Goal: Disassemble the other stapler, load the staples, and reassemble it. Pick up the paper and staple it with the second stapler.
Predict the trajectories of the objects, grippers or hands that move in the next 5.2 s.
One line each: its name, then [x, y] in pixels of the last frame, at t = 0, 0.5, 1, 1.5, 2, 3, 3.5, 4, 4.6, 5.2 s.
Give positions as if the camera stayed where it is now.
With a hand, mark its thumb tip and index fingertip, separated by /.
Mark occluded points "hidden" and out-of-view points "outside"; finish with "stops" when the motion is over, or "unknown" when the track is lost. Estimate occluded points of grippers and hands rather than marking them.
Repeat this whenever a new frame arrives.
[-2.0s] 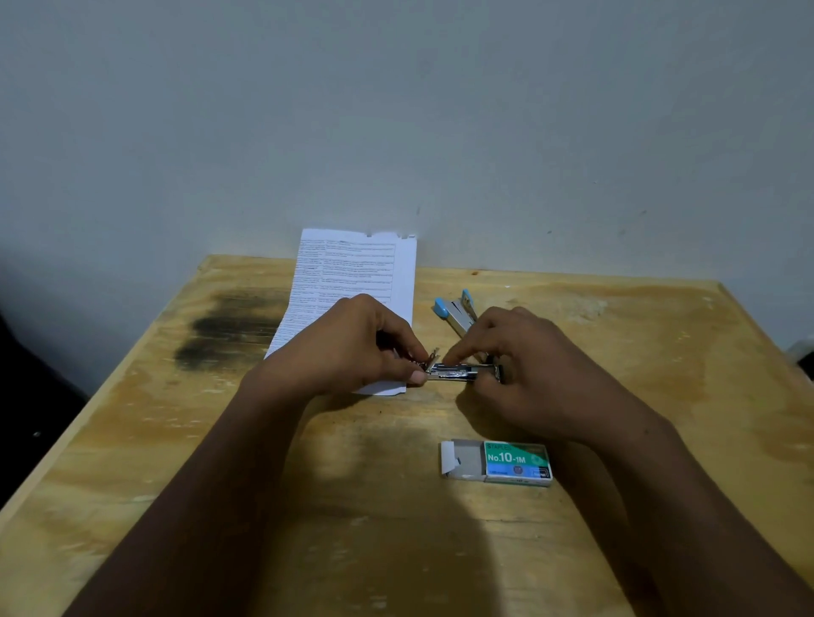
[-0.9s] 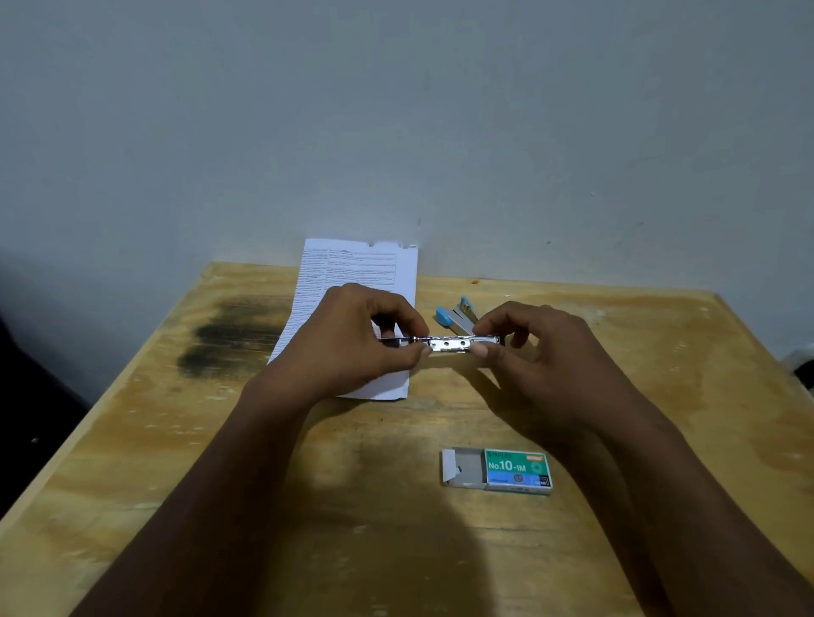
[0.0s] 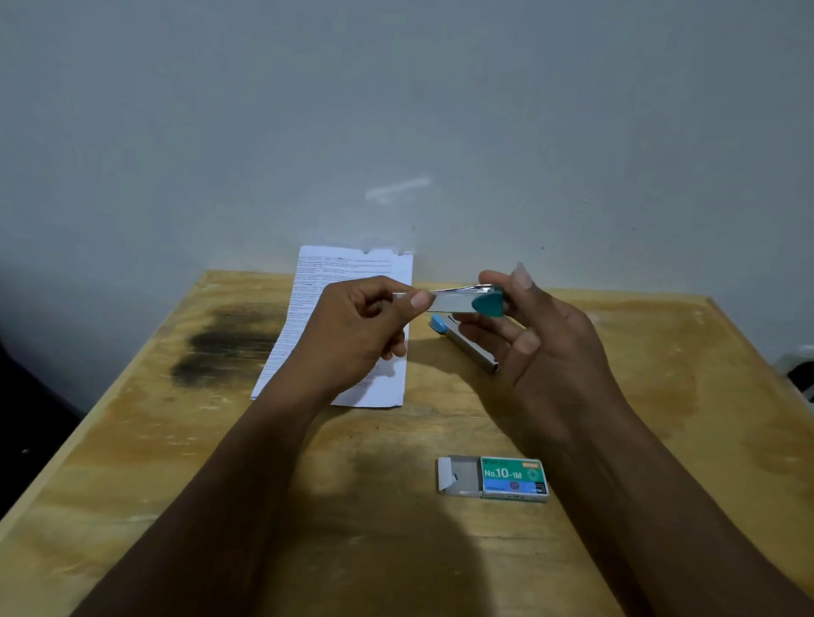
metal stapler with green tips: [455, 302] [462, 309] [537, 344] [537, 344] [547, 321] [539, 333] [482, 355] [494, 356] [507, 323] [573, 318]
printed white paper: [333, 318] [333, 318] [351, 327] [392, 312] [427, 326] [434, 278] [425, 258] [432, 260] [413, 260] [363, 317]
left hand: [426, 294]/[428, 305] [442, 304]/[435, 323] [351, 316]/[293, 289] [359, 278]/[363, 251] [348, 240]/[409, 294] [446, 317]/[437, 293] [430, 299]/[414, 261] [441, 305]/[424, 266] [417, 295]/[408, 264] [358, 319]/[331, 294]
right hand: [505, 275]/[477, 284] [498, 288]/[488, 291] [543, 269]/[511, 293] [500, 283]/[496, 272] [492, 317]/[491, 317] [507, 280]/[500, 281] [472, 299]/[444, 311] [481, 294]/[459, 308] [503, 273]/[466, 291] [558, 314]/[568, 300]

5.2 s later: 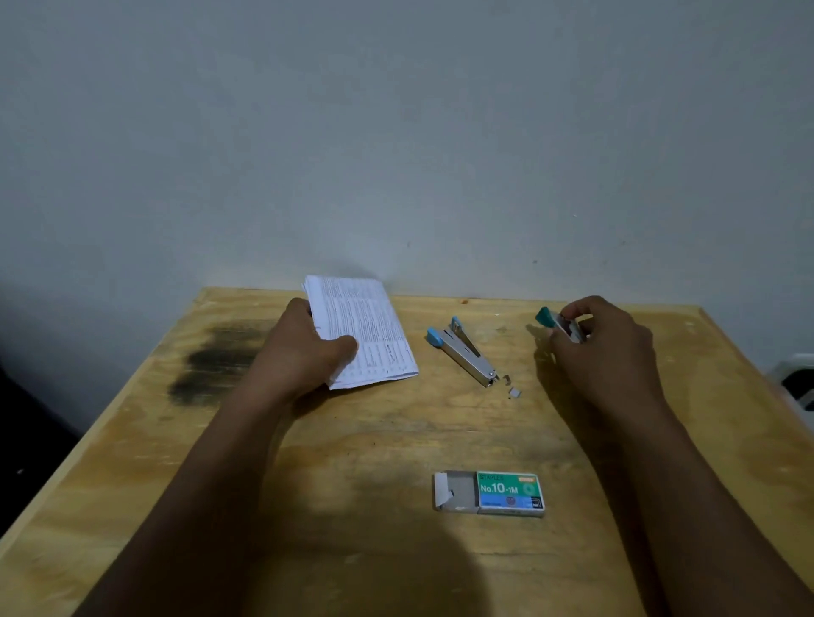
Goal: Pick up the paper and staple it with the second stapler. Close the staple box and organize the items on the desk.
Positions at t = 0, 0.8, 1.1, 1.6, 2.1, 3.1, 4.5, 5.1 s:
metal stapler with green tips: [566, 331] [552, 344] [552, 344] [545, 331] stops
metal stapler with blue tips: [463, 352] [453, 346] [447, 338] [449, 346] [449, 346] [449, 346] [427, 326] [422, 330]
printed white paper: [359, 332] [382, 348] [380, 348] [378, 340] [371, 343] [371, 343] [335, 327] [326, 329]
green and blue staple box: [492, 492] [492, 492] [492, 492] [492, 492] [492, 492] [496, 476] [493, 466] [493, 466]
left hand: [354, 334]/[327, 310] [393, 365]/[388, 339] [395, 363]/[385, 338] [399, 356]/[391, 325] [414, 365]/[414, 342] [485, 498]/[478, 474] [364, 355]/[365, 333] [347, 355]/[354, 331]
right hand: [552, 327]/[561, 312] [445, 358]/[455, 343] [432, 346]/[445, 329] [537, 341]/[544, 320] [531, 361]/[530, 345] [509, 498]/[510, 468] [419, 340]/[431, 337] [541, 337]/[548, 316]

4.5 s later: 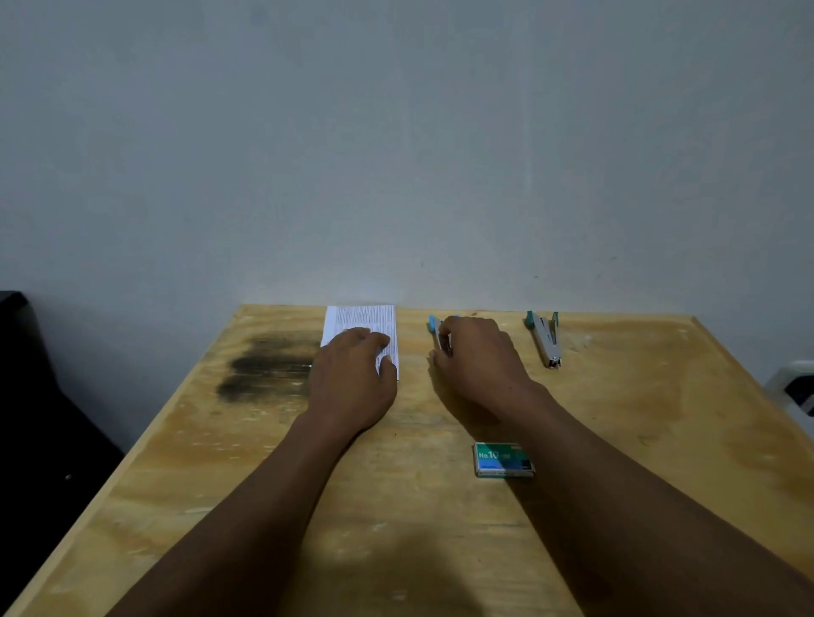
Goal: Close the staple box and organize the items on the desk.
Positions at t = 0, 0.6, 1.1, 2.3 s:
right hand: [433, 347]/[443, 345] [543, 343]/[549, 325] [554, 341]/[563, 325] [553, 342]/[567, 321]

